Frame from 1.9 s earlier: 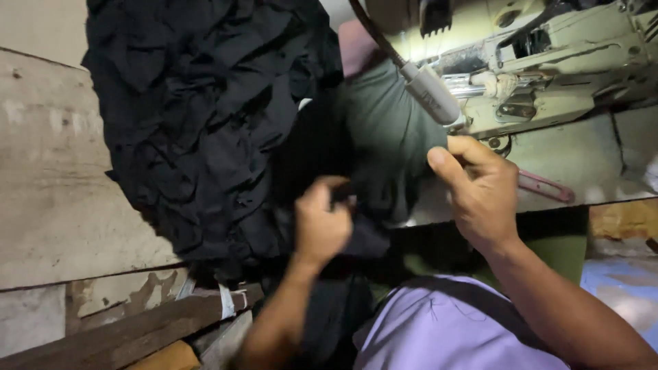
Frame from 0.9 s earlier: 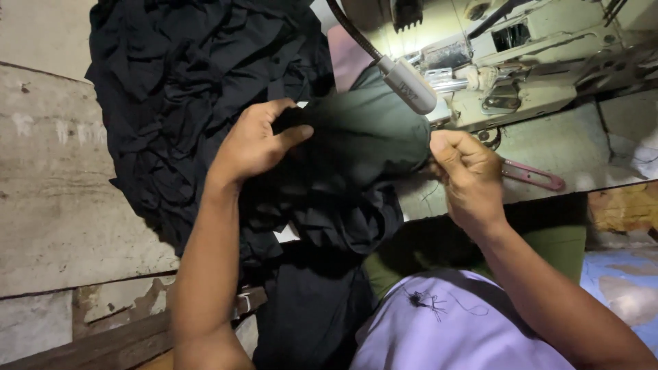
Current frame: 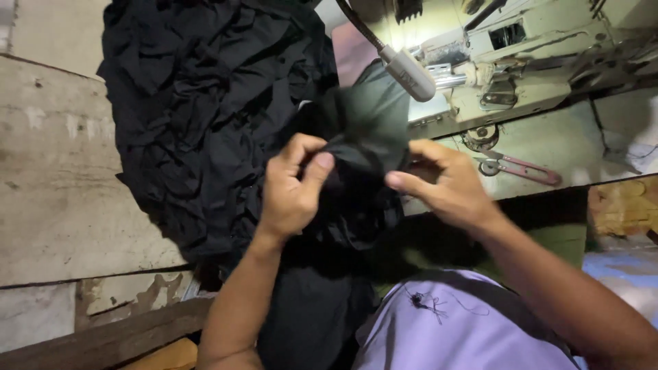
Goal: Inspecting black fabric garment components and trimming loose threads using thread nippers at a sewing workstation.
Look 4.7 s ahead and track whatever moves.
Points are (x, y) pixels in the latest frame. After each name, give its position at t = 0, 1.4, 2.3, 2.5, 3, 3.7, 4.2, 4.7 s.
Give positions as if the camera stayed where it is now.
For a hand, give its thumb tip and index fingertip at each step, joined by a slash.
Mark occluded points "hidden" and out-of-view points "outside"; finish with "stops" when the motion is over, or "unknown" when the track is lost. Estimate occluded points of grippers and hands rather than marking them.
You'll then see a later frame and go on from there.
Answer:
black fabric garment piece: (355, 154) (366, 161) (376, 162) (376, 161) (372, 159) (364, 152) (353, 149) (356, 149)
left hand: (323, 151)/(325, 145) (317, 163)/(319, 166) (342, 171)/(340, 165) (339, 162)/(337, 157) (315, 137)/(323, 139) (325, 133)/(323, 130) (309, 116)/(313, 116) (325, 99)/(322, 100)
right hand: (396, 177)/(399, 155) (428, 142)/(428, 124) (431, 164)/(424, 161) (426, 157)/(419, 161) (437, 159)/(432, 173) (434, 134)/(428, 149) (433, 148)/(424, 156) (433, 168)/(427, 182)

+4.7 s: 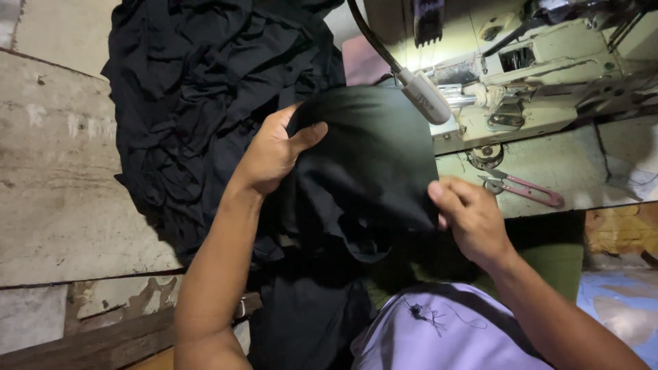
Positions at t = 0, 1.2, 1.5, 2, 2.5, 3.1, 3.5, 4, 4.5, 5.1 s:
black fabric garment piece: (362, 164) (369, 156) (381, 133) (357, 137) (351, 140) (354, 147) (367, 153) (374, 160) (381, 167) (369, 170)
pink thread nippers: (523, 189) (523, 189) (518, 186) (509, 181) (467, 162) (485, 173) (501, 189) stops
left hand: (336, 116)/(333, 117) (292, 163)/(298, 136) (367, 180)/(381, 148) (404, 179)/(409, 175) (411, 184)/(425, 182) (415, 228)/(411, 220) (336, 176)/(343, 172) (333, 164)/(334, 158) (334, 168)/(335, 162) (394, 221)/(388, 222)
right hand: (439, 187)/(431, 200) (446, 165)/(440, 162) (452, 159)/(450, 156) (507, 190)/(515, 179) (463, 178)/(462, 149) (479, 173)/(481, 164) (426, 161)/(429, 162) (432, 153)/(424, 149) (435, 162)/(431, 149) (429, 162)/(424, 159)

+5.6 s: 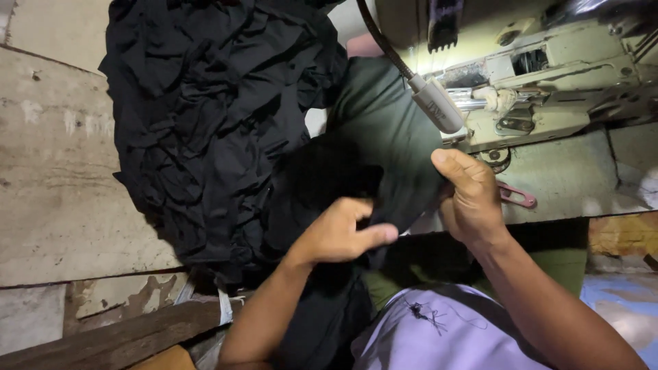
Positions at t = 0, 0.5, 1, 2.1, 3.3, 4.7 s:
black fabric garment piece: (370, 159) (349, 170) (357, 171) (374, 177) (375, 169) (372, 162)
left hand: (394, 229)/(385, 222) (297, 183)/(319, 170) (303, 191)/(320, 172) (322, 216)/(331, 210) (323, 219)/(321, 217) (359, 230)/(360, 218)
right hand: (439, 156)/(430, 162) (451, 167)/(445, 172) (427, 163)/(414, 162) (449, 172)/(439, 172) (442, 158)/(433, 158) (438, 159)/(426, 160)

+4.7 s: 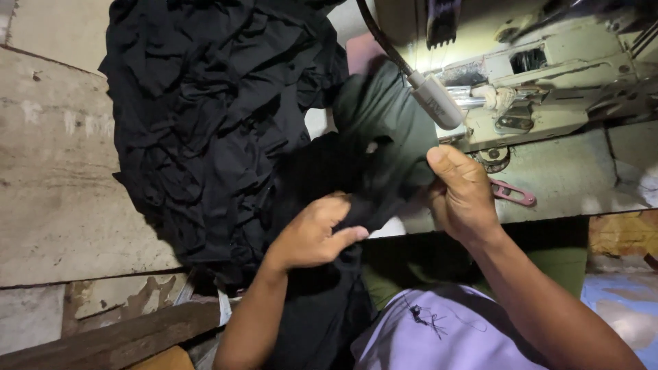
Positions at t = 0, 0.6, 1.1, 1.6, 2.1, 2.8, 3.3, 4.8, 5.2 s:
black fabric garment piece: (370, 164) (369, 171) (374, 179) (378, 179) (375, 190) (371, 195) (372, 202) (366, 184) (368, 182)
left hand: (358, 231)/(358, 219) (325, 226)/(336, 191) (331, 228)/(339, 186) (334, 225)/(340, 182) (325, 255)/(330, 237) (314, 238)/(319, 230) (321, 243)/(328, 238) (326, 179)/(332, 169) (331, 172)/(322, 178)
right hand: (436, 161)/(424, 162) (444, 169)/(433, 167) (445, 170)/(432, 159) (447, 178)/(447, 194) (443, 186)/(432, 195) (449, 194)/(440, 190) (437, 212)/(418, 203) (444, 195)/(435, 201) (447, 192)/(441, 207)

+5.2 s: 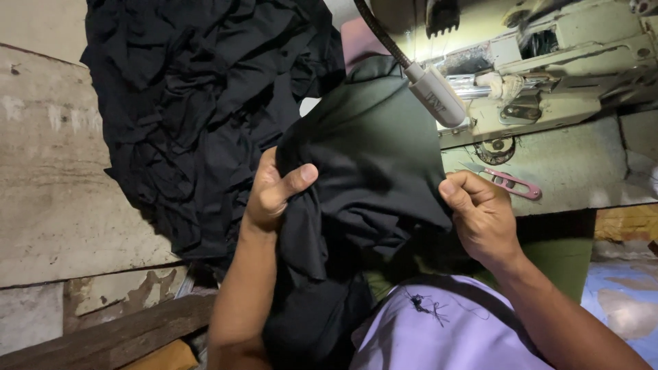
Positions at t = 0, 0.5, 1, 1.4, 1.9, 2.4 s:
black fabric garment piece: (365, 175) (357, 157) (358, 150) (360, 146) (350, 125) (341, 119)
left hand: (324, 166)/(315, 172) (340, 191)/(328, 194) (302, 139)/(294, 132) (303, 109)/(296, 108) (282, 84)/(267, 86) (265, 66)/(259, 62)
right hand: (448, 182)/(442, 198) (439, 155)/(437, 168) (450, 172)/(444, 188) (440, 165)/(441, 179) (437, 158)/(455, 186) (438, 154)/(444, 176)

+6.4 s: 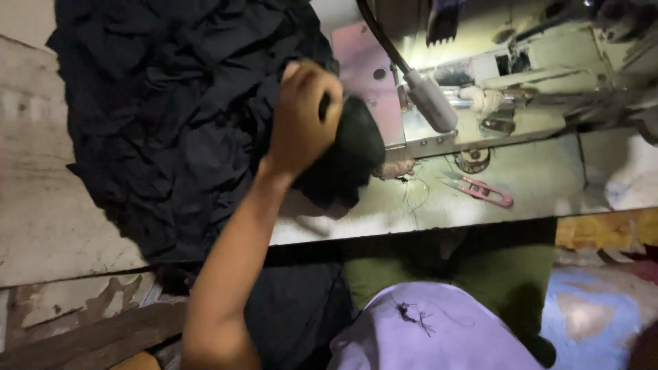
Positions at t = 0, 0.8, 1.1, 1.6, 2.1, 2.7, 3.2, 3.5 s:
black fabric garment piece: (344, 154) (359, 160) stops
pink thread nippers: (479, 190) (471, 184) (475, 177) (478, 173) (502, 197) (494, 141) (393, 109) (406, 116)
left hand: (335, 84)/(333, 93) (342, 127)/(332, 143) (350, 129)/(333, 148) (341, 127)/(330, 150) (353, 127)/(335, 147) (345, 130)/(340, 143) (349, 130)/(338, 146) (340, 135)/(333, 151)

